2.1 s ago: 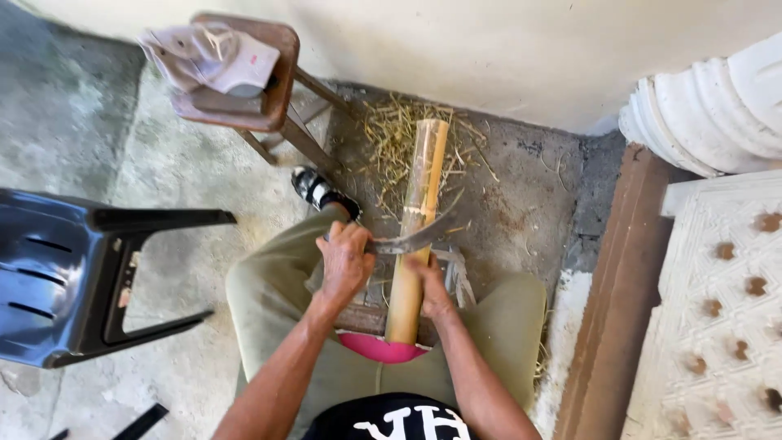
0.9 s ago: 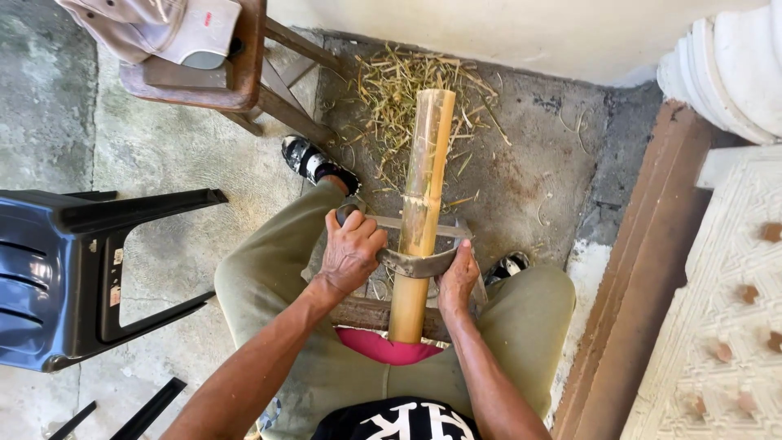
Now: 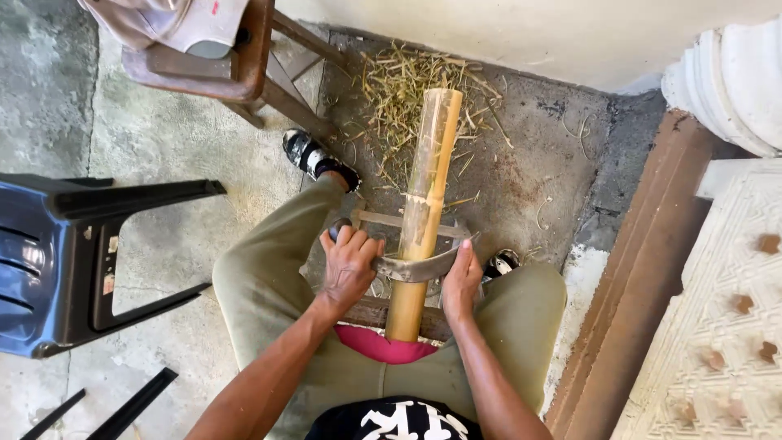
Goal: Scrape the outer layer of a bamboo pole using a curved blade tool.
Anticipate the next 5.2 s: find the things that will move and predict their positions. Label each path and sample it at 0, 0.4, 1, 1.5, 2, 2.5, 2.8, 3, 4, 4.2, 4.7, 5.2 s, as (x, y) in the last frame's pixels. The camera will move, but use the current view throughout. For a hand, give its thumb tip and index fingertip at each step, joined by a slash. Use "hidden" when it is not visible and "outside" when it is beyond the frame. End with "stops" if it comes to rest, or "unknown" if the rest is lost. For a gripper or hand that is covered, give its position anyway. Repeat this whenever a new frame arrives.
curved metal blade tool: (409, 270) (412, 238) (406, 262) (412, 229) (427, 164) (410, 245) (428, 171) (426, 206) (442, 92) (430, 178) (448, 111) (422, 186)
left hand: (380, 240)/(373, 245) (388, 207)/(384, 209) (379, 235)/(371, 242) (387, 204)/(380, 211) (399, 145)/(393, 147) (381, 220)/(380, 221) (397, 153)/(400, 151) (395, 187)/(398, 182) (418, 71)/(414, 72) (405, 149)/(404, 151) (428, 74)/(422, 75) (403, 153)/(395, 163)
right hand: (469, 240)/(451, 256) (479, 217)/(457, 229) (472, 233)/(453, 241) (480, 190)/(463, 206) (496, 128)/(478, 146) (476, 218)/(456, 236) (496, 146)/(478, 165) (492, 178)/(472, 196) (511, 63)/(493, 83) (497, 153)/(477, 173) (516, 93)/(496, 108) (494, 150)/(473, 167)

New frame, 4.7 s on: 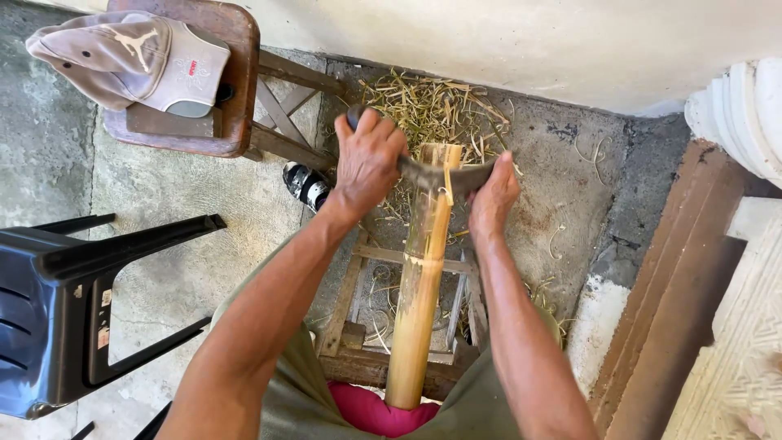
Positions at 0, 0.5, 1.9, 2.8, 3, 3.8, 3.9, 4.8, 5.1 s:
curved metal blade tool: (431, 180) (402, 267) (416, 147) (405, 194) (390, 278) (384, 256) (392, 221) (409, 179) (386, 134)
left hand: (405, 144)/(399, 147) (380, 234)/(371, 245) (385, 141)/(380, 149) (375, 184)/(370, 191) (360, 255)/(353, 266) (357, 237)/(352, 250) (363, 202)/(358, 216) (375, 156)/(371, 164) (362, 144)/(355, 159)
right hand: (509, 155)/(487, 168) (482, 227)/(460, 238) (492, 104)/(475, 125) (476, 139)/(462, 162) (457, 230)/(448, 249) (447, 204)/(443, 228) (459, 160)/(446, 188) (491, 140)/(471, 160) (410, 234)/(439, 220)

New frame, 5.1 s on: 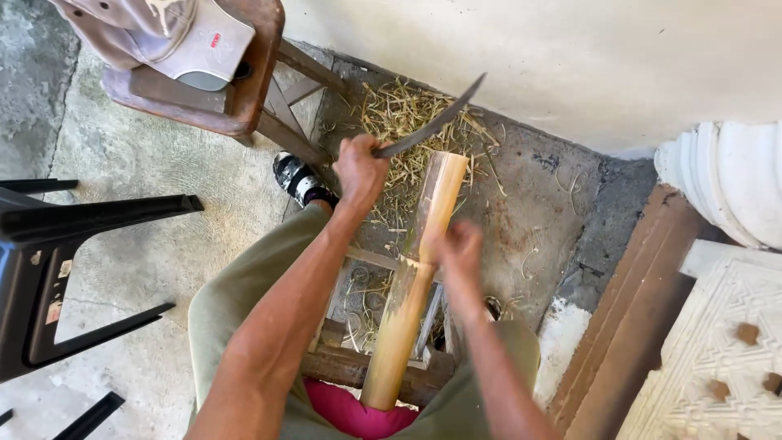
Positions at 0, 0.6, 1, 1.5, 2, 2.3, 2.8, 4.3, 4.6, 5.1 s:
curved metal blade tool: (415, 137) (395, 267) (393, 362) (417, 296) (431, 289) (439, 253) (422, 312) (391, 362) (409, 297) (391, 365)
left hand: (392, 143)/(382, 156) (369, 259)/(353, 270) (372, 340)/(360, 348) (397, 268)/(389, 276) (412, 257)/(407, 260) (414, 224)/(413, 233) (401, 287)/(397, 292) (367, 333)/(355, 343) (381, 273)/(375, 277) (365, 336)/(355, 345)
right hand: (431, 232)/(455, 224) (426, 316)/(426, 299) (466, 332)/(445, 341) (499, 268)/(475, 282) (510, 271)/(484, 280) (522, 227)/(498, 238) (496, 293)/(474, 302) (461, 336)/(446, 349) (486, 270)/(468, 281) (460, 333)/(446, 341)

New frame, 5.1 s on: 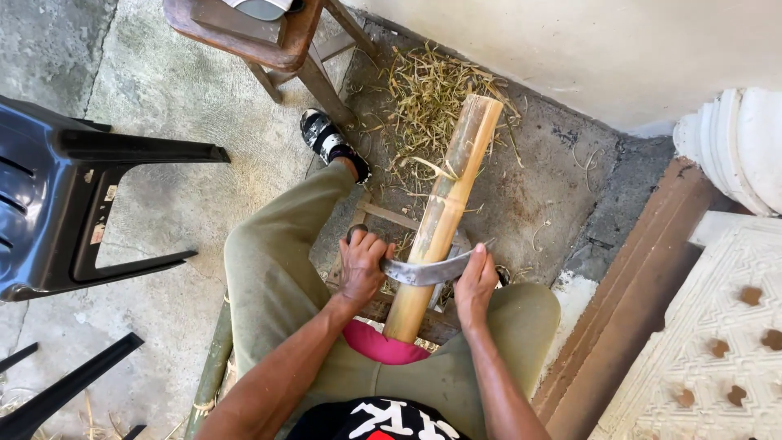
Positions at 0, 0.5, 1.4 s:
curved metal blade tool: (415, 274) (453, 166) (455, 172)
left hand: (394, 244)/(384, 251) (427, 140)/(425, 143) (429, 151)/(429, 151)
right hand: (482, 246)/(466, 257) (530, 138)/(511, 152) (532, 151)/(512, 163)

